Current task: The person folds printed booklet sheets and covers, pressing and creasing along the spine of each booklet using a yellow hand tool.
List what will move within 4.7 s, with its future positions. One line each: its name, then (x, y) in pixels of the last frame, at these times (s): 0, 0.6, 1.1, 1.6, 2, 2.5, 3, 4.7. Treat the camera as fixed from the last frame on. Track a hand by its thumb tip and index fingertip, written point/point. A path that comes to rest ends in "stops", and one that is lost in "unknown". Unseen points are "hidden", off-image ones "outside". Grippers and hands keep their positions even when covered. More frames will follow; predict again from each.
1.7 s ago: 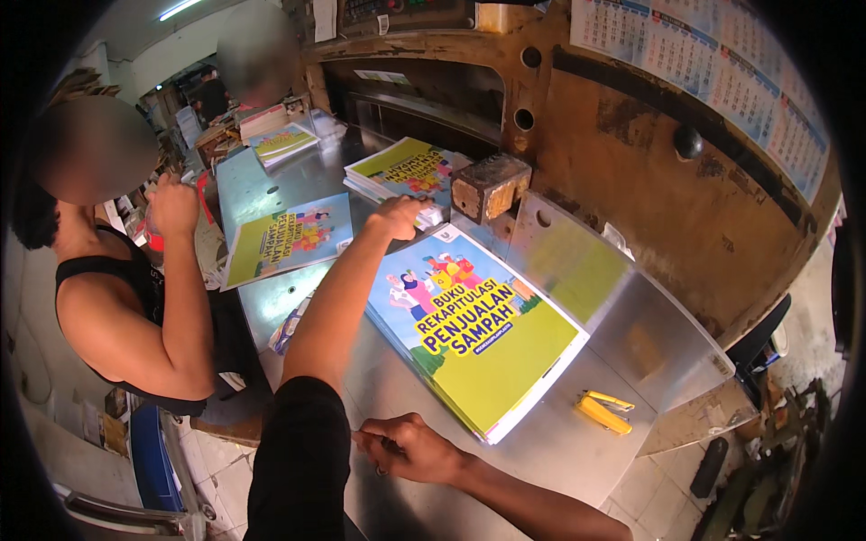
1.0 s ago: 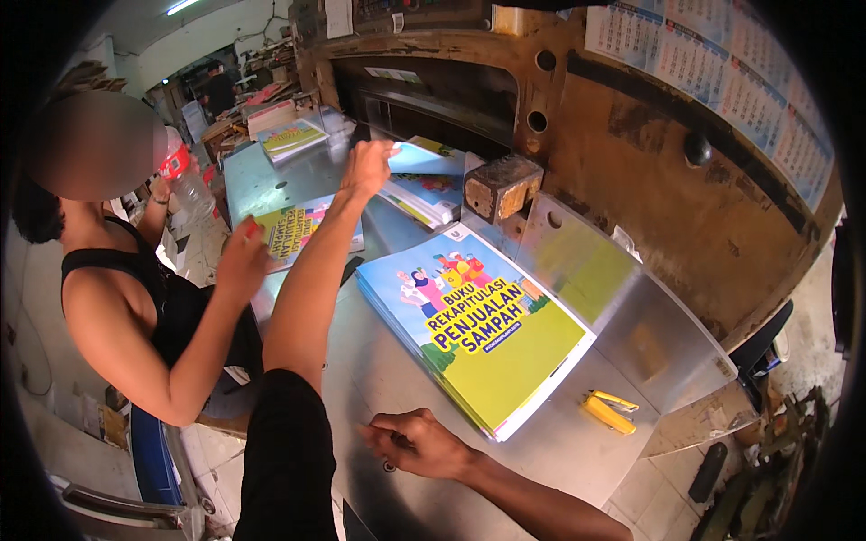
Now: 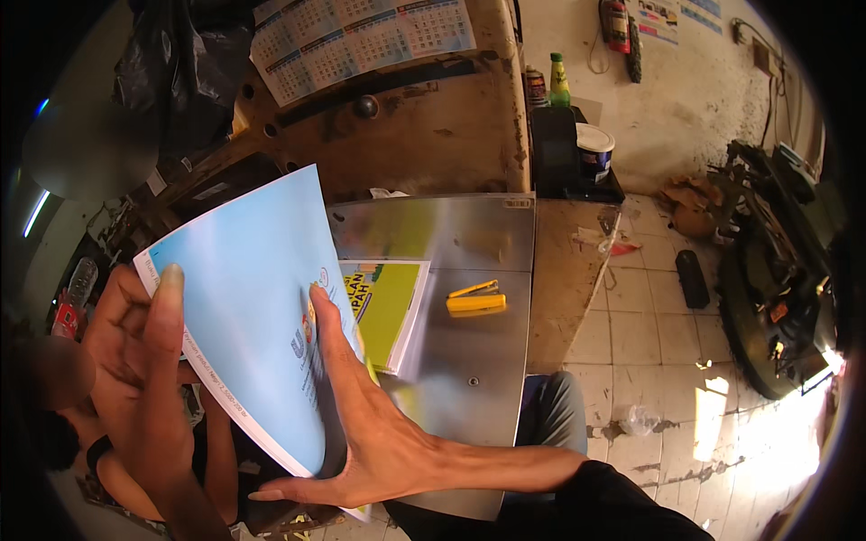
blue and green booklet with ledger pages: (264, 318) (279, 419) (301, 438) (380, 422) (401, 426) (320, 449) (320, 440) (383, 423)
left hand: (163, 294)/(178, 301) (131, 380)/(137, 407) (163, 394)/(165, 370) (260, 339)/(264, 335) (329, 407)/(318, 366) (368, 491)/(342, 409) (364, 486)/(342, 407) (397, 452)/(342, 398)
right hand: (280, 490)/(337, 290) (563, 209)/(574, 177) (560, 183)/(577, 153) (429, 426)/(424, 318) (454, 350)/(440, 341) (368, 485)/(346, 393) (365, 513)/(345, 383) (487, 329)/(487, 323)

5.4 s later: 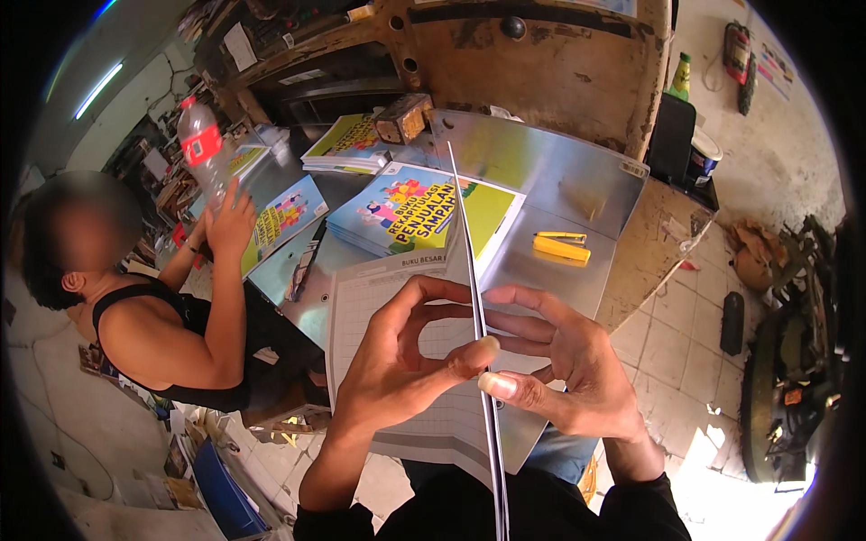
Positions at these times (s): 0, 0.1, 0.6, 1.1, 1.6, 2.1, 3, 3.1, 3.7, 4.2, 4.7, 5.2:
blue and green booklet with ledger pages: (460, 365) (461, 365) (460, 352) (465, 360) (443, 354) (440, 374) (430, 363) (426, 369) (421, 372) (420, 369) (407, 383) (410, 386)
left hand: (492, 356)/(469, 297) (486, 355)/(468, 298) (448, 344)/(444, 333) (433, 331)/(423, 331) (309, 351)/(305, 350) (315, 367)/(312, 371) (552, 474)/(546, 430) (553, 472)/(548, 428) (525, 466)/(529, 452) (463, 449)/(454, 443) (310, 451)/(317, 440) (298, 442)/(272, 434)
right hand: (488, 388)/(498, 296) (489, 386)/(497, 296) (496, 373)/(515, 282) (495, 372)/(534, 255) (597, 307)/(587, 257) (569, 322)/(577, 292) (545, 318)/(550, 301) (543, 323)/(550, 305) (543, 325)/(555, 303) (577, 291)/(555, 301) (539, 327)/(547, 310) (543, 322)/(550, 304)

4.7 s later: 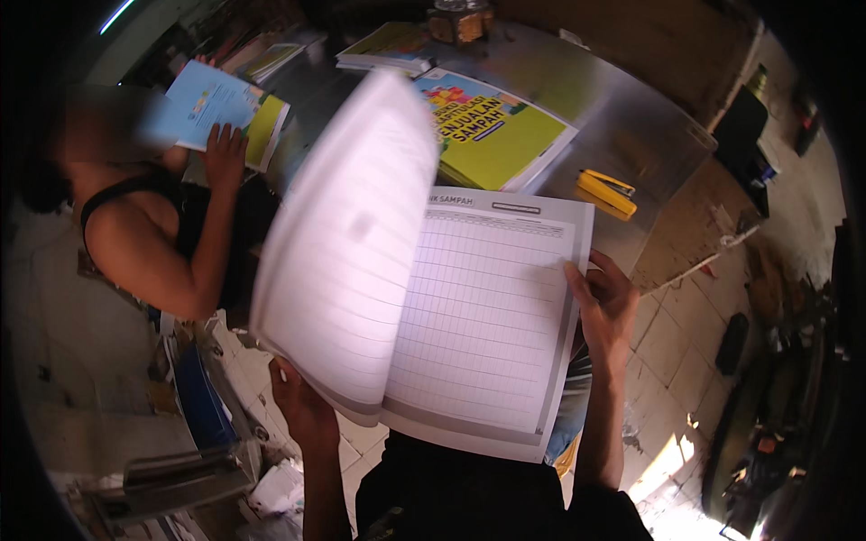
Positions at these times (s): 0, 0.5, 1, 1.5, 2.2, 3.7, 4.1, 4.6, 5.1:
blue and green booklet with ledger pages: (409, 298) (411, 303) (482, 361) (485, 360) (489, 345) (475, 335) (476, 329) (472, 322) (472, 322)
yellow stapler: (608, 192) (608, 192) (608, 192) (608, 192) (606, 188) (529, 299) (542, 297) stops
left hand: (285, 362)/(295, 350) (275, 349)/(248, 337) (468, 316)/(484, 265) (501, 311)/(519, 258) (509, 322)/(497, 249) (529, 331)/(505, 248) (528, 333)/(505, 253) (523, 334)/(500, 252) (525, 341)/(503, 251)
right hand: (569, 268)/(579, 253) (574, 265)/(584, 248) (622, 310)/(631, 290) (560, 227)/(557, 214) (600, 200)/(608, 163) (535, 308)/(514, 287) (544, 315)/(524, 288) (536, 318)/(524, 289) (544, 315)/(520, 289)

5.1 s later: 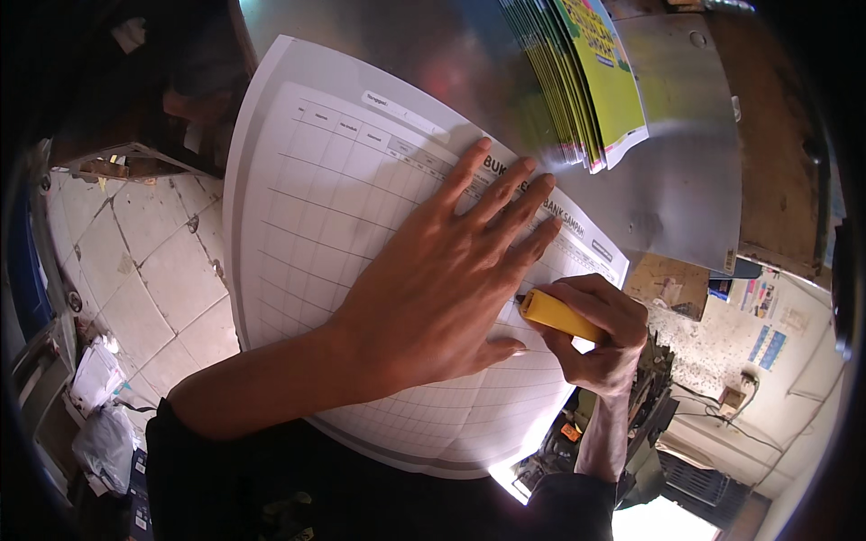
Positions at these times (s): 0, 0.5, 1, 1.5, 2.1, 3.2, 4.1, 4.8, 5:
blue and green booklet with ledger pages: (447, 287) (447, 290) (448, 292) (449, 293) (446, 289) hidden (466, 294) (442, 289) hidden
yellow stapler: (562, 315) (554, 324) (553, 321) (555, 322) (551, 329) (548, 326) (570, 290) (555, 332) (557, 329)
right hand: (541, 319)/(545, 284) (544, 325)/(546, 287) (531, 326)/(542, 286) (525, 324)/(543, 283) (532, 329)/(542, 291) (524, 327)/(539, 289) (554, 297)/(557, 267) (538, 333)/(542, 295) (535, 331)/(541, 292)

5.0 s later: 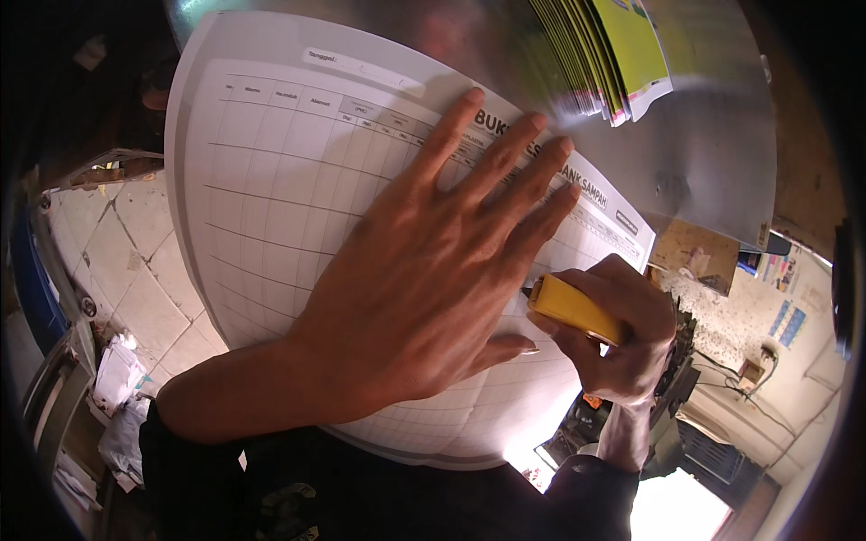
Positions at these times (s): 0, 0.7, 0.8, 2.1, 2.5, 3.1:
yellow stapler: (575, 308) (563, 310) (559, 313) (568, 309) (529, 317) (562, 278)
right hand: (549, 314)/(555, 270) (540, 313)/(543, 271) (545, 315)/(546, 275) (540, 309)/(569, 269) (531, 312)/(542, 287) (559, 290)/(572, 248)

